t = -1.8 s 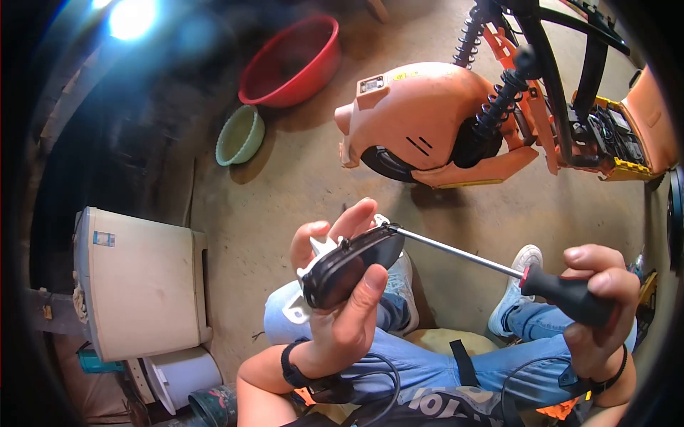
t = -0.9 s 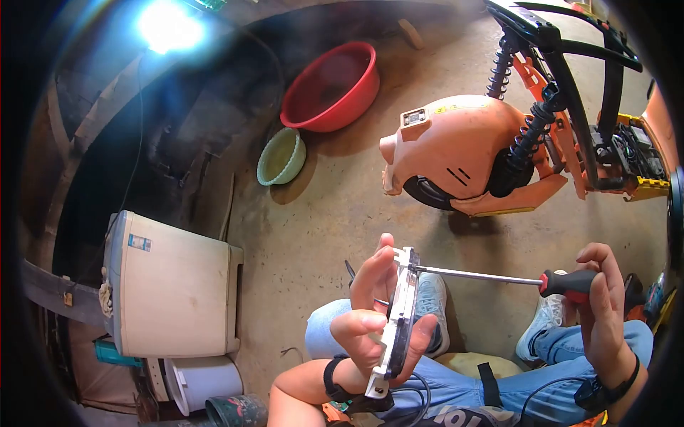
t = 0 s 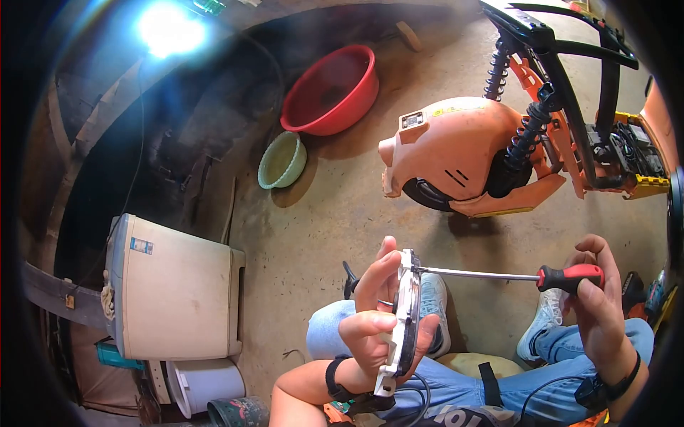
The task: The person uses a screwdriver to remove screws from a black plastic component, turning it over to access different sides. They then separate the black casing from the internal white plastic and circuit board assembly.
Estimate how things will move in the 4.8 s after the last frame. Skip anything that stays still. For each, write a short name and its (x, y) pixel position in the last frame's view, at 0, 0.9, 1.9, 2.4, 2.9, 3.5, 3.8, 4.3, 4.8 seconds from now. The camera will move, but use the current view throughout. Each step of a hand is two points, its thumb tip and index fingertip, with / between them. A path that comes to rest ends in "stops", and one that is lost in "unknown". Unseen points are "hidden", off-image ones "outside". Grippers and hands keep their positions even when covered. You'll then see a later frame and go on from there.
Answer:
red and black screwdriver: (513, 278) (509, 279) (509, 279) (509, 279) (510, 280) (512, 283) (506, 284) (500, 291) (501, 297)
black and white plastic component: (403, 320) (400, 319) (400, 318) (399, 318) (399, 318) (399, 320) (394, 317) stops
left hand: (443, 318)/(394, 318) (434, 318)/(386, 317) (430, 315)/(389, 312) (430, 314)/(388, 311) (429, 313)/(388, 311) (429, 317)/(386, 315) (426, 316)/(384, 310) (427, 316)/(381, 310) (427, 316)/(378, 311)
right hand: (600, 268)/(583, 243) (589, 283)/(571, 249) (592, 279)/(572, 248) (590, 278)/(573, 249) (589, 287)/(574, 251) (594, 279)/(572, 262) (581, 298)/(565, 269) (582, 304)/(553, 287) (579, 300)/(536, 298)

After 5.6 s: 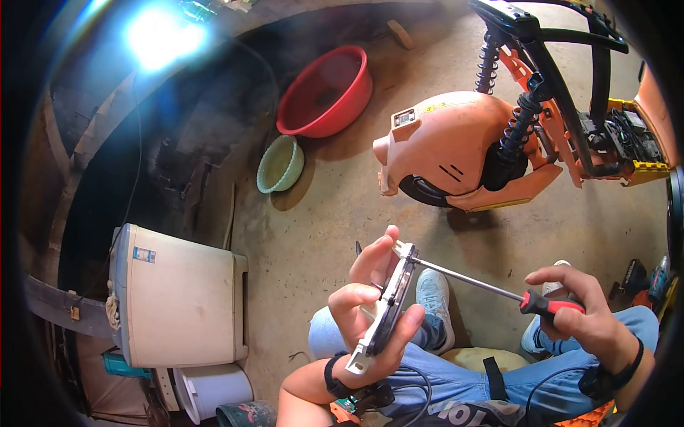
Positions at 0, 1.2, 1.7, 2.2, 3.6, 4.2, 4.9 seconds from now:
black and white plastic component: (388, 306) (394, 310) (399, 307) (401, 310) (412, 295) stops
left hand: (424, 309)/(375, 293) (430, 314)/(383, 301) (432, 310)/(388, 291) (438, 314)/(392, 300) (439, 302)/(389, 260) (443, 308)/(390, 268) (443, 308)/(394, 266)
right hand: (558, 317)/(533, 282) (548, 327)/(546, 275) (545, 325)/(548, 273) (561, 313)/(540, 287) (541, 310)/(548, 270) (544, 315)/(551, 272) (541, 316)/(547, 276)

